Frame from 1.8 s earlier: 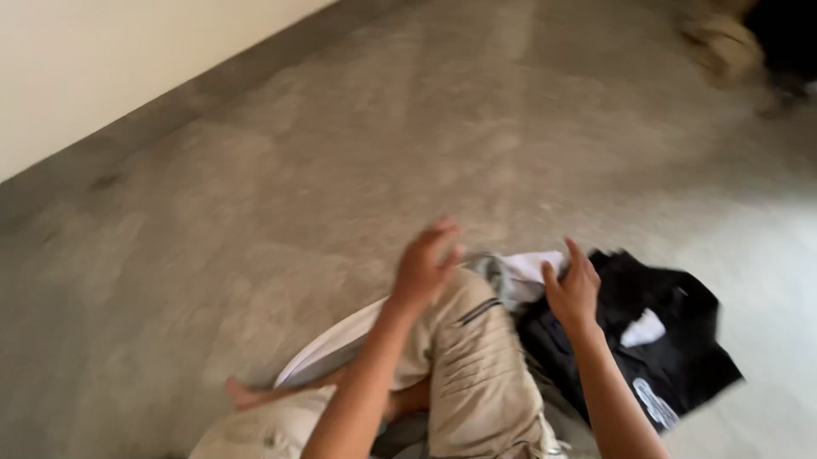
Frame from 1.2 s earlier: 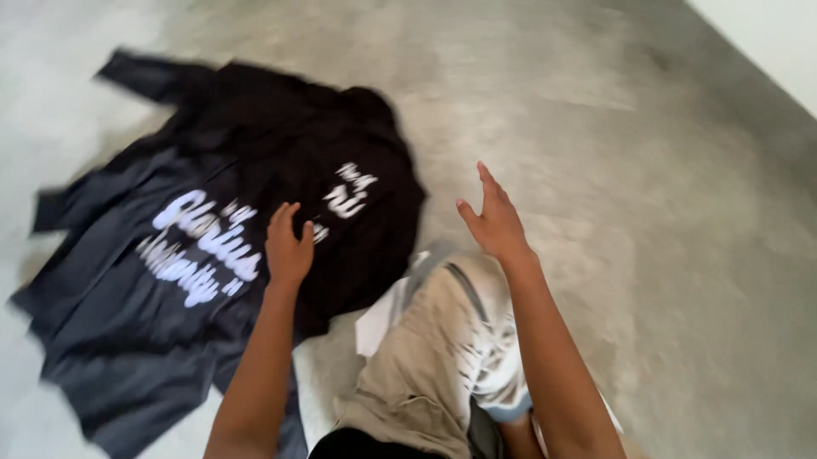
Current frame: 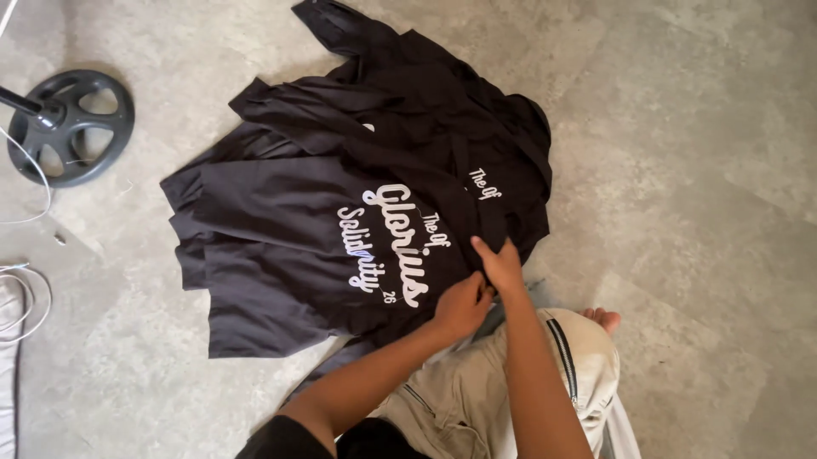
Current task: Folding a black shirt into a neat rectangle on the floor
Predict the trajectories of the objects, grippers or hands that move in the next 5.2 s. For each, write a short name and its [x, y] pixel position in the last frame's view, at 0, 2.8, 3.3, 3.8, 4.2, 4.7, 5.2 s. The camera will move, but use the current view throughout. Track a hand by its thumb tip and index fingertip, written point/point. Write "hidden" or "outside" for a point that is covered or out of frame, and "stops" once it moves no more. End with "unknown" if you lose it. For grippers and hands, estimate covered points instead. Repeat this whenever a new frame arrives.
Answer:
black long-sleeved shirt with white lettering: [338, 240] [350, 206] [352, 225] [359, 225] [635, 231] [812, 439] [810, 457]
left hand: [491, 291]/[481, 291] [454, 247]/[463, 255] unknown
right hand: [473, 236]/[493, 233] [567, 210]/[567, 201] [449, 216]/[462, 206] [468, 204]/[469, 198] [756, 335]/[759, 327] outside outside

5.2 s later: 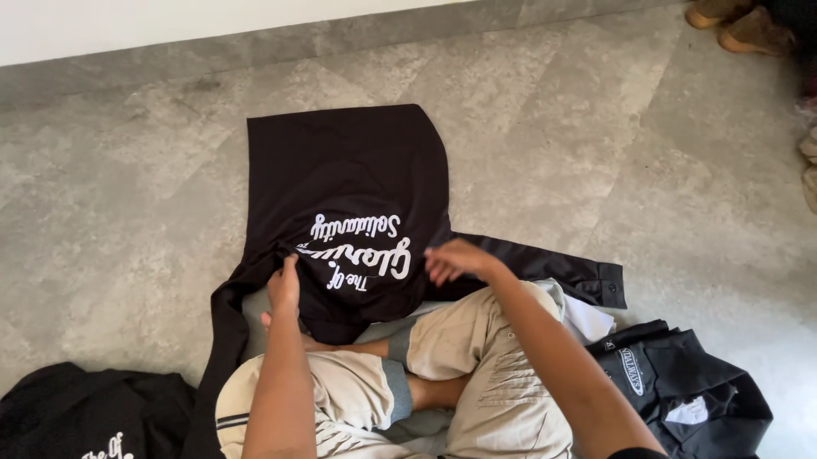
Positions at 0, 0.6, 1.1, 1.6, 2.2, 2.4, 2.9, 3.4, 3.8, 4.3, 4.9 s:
black long-sleeved shirt with white lettering: [351, 217] [347, 211] [399, 189] [409, 187] [403, 197] [401, 198] [395, 205] [390, 199] [379, 200] [383, 202] [387, 206]
left hand: [295, 250]/[285, 268] [292, 245]/[274, 266] [315, 174]/[294, 178] [316, 252]/[297, 264] [313, 271]/[309, 272] [330, 276]/[321, 279] [311, 252]/[305, 258] [312, 257]/[292, 270] [276, 263]/[274, 260] [312, 263]/[280, 249] [364, 285]/[349, 275]
right hand: [425, 251]/[428, 266] [427, 204]/[450, 195] [483, 199]/[491, 210] [401, 247]/[412, 241] [408, 305]/[405, 280] [411, 292]/[408, 283] [365, 315]/[364, 310] [388, 283]/[392, 273] [375, 298]/[377, 288] [429, 269]/[438, 268] [415, 269]/[410, 261]

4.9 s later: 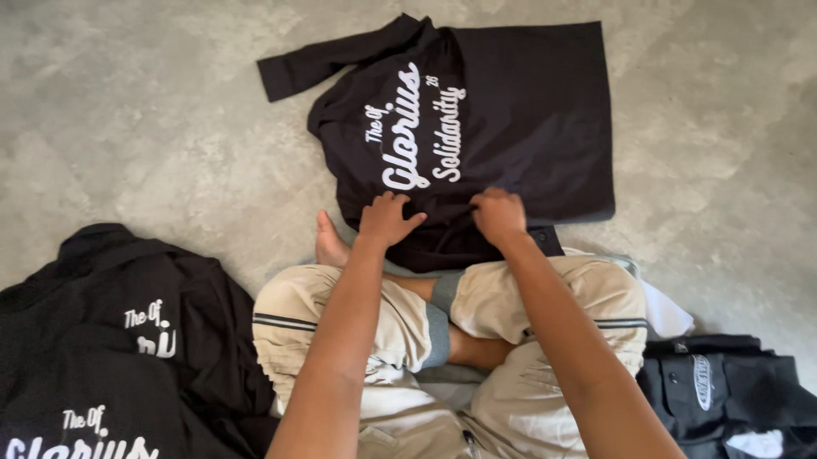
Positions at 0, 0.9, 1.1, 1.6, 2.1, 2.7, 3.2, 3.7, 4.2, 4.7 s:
left hand: [423, 213]/[407, 200] [342, 189]/[334, 182] [374, 191]/[369, 173] [382, 182]/[387, 198] [363, 173]/[364, 201] [398, 204]/[378, 190] [399, 184]/[382, 215] [376, 202]/[369, 178] [363, 228]/[357, 190] [382, 176]/[376, 156]
right hand: [478, 211]/[475, 201] [444, 216]/[441, 214] [413, 282]/[417, 252] [451, 231]/[452, 223] [446, 204]/[448, 167] [499, 238]/[504, 231] [469, 237]/[468, 238] [471, 223]/[463, 201] [491, 237]/[504, 215] [571, 187]/[588, 170]

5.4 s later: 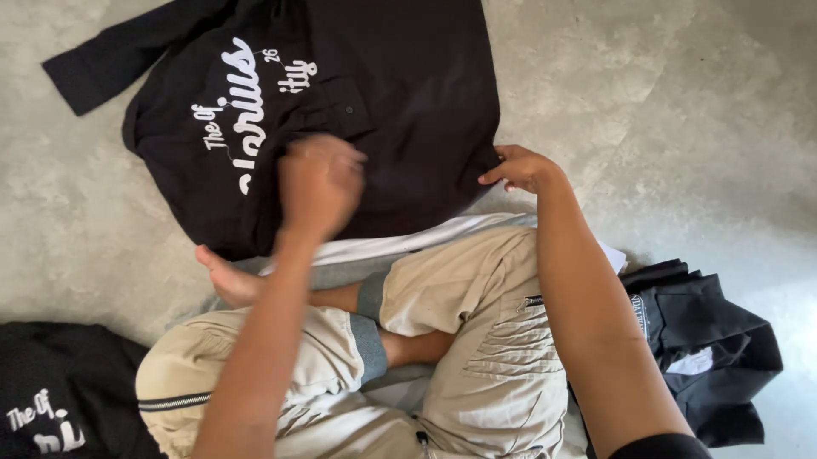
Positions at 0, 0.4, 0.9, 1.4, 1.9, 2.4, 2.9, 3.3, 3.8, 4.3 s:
black long-sleeved shirt with white lettering: [325, 115] [332, 115] [335, 111] [332, 115] [336, 94] [340, 103] [336, 107] [336, 108] [339, 110] [339, 102]
left hand: [348, 169]/[355, 161] [424, 228]/[411, 194] [422, 226]/[411, 198] [386, 176]/[368, 144] [350, 175]/[346, 160] [272, 207]/[278, 209] [291, 240]/[278, 230] [282, 222]/[268, 207] [282, 213]/[265, 200] [276, 185]/[281, 190]
right hand: [478, 185]/[481, 164] [488, 192]/[485, 168] [509, 176]/[518, 169] [418, 175]/[434, 148] [388, 194]/[383, 166] [374, 214]/[368, 201] [346, 215]/[353, 209] [352, 215]/[357, 208] [360, 202]/[366, 193] [354, 119]/[359, 133]

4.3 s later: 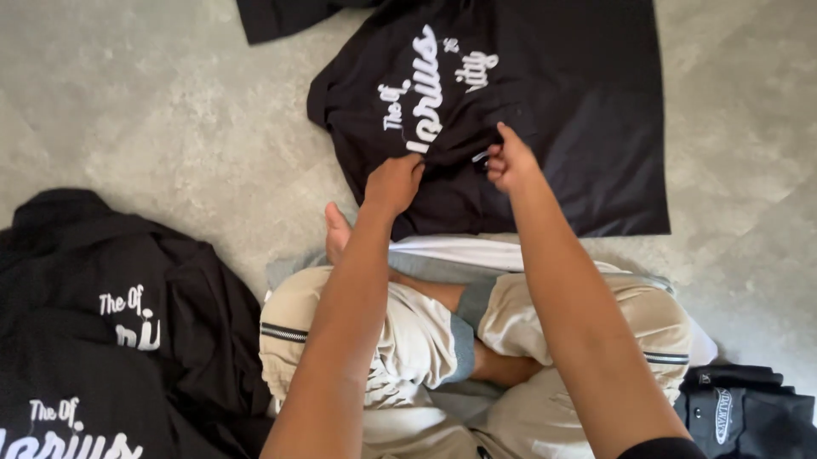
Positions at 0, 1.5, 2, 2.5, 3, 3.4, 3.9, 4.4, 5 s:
black long-sleeved shirt with white lettering: [500, 108] [500, 115] [498, 122] [505, 121] [495, 118] [485, 116] [492, 113] [498, 116] [496, 118]
left hand: [419, 167]/[418, 172] [356, 168]/[330, 167] [412, 169]/[410, 161] [471, 239]/[489, 212] [464, 238]/[480, 212] [462, 236]/[465, 228] [547, 251]/[555, 223] [541, 249]/[544, 225] [541, 247]/[536, 230]
right hand: [497, 127]/[494, 142] [510, 245]/[509, 222] [499, 237]/[496, 226] [580, 220]/[581, 206] [553, 226]/[549, 218] [600, 208]/[613, 196] [629, 204]/[634, 205] [643, 202]/[639, 204] [638, 197]/[640, 194]

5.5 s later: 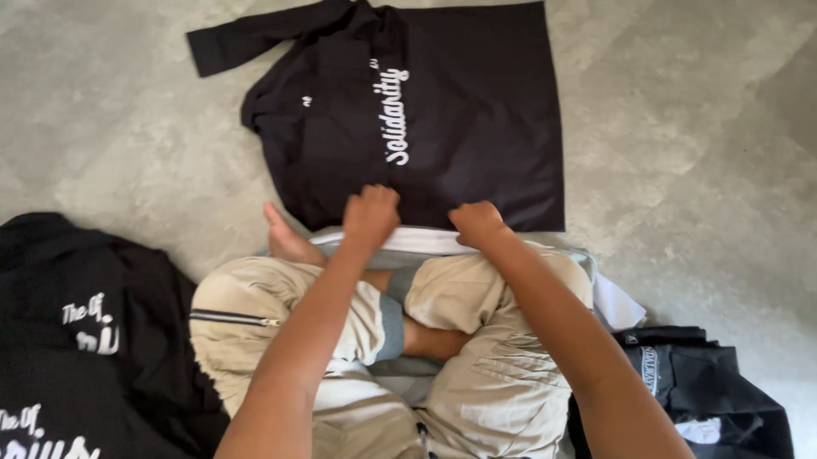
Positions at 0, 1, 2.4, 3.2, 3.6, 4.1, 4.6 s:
black long-sleeved shirt with white lettering: [411, 117] [428, 122] [421, 121] [419, 121] [417, 121] [411, 128] [407, 117]
left hand: [391, 211]/[389, 203] [357, 236]/[334, 219] [314, 207]/[316, 203] [356, 210]/[356, 205] [366, 209]/[350, 198] [360, 179]/[336, 162] [381, 169]/[339, 149]
right hand: [459, 234]/[457, 223] [423, 214]/[427, 207] [414, 227]/[415, 218] [401, 235]/[397, 206] [399, 240]/[391, 212] [387, 207]/[381, 186] [341, 150]/[339, 118]

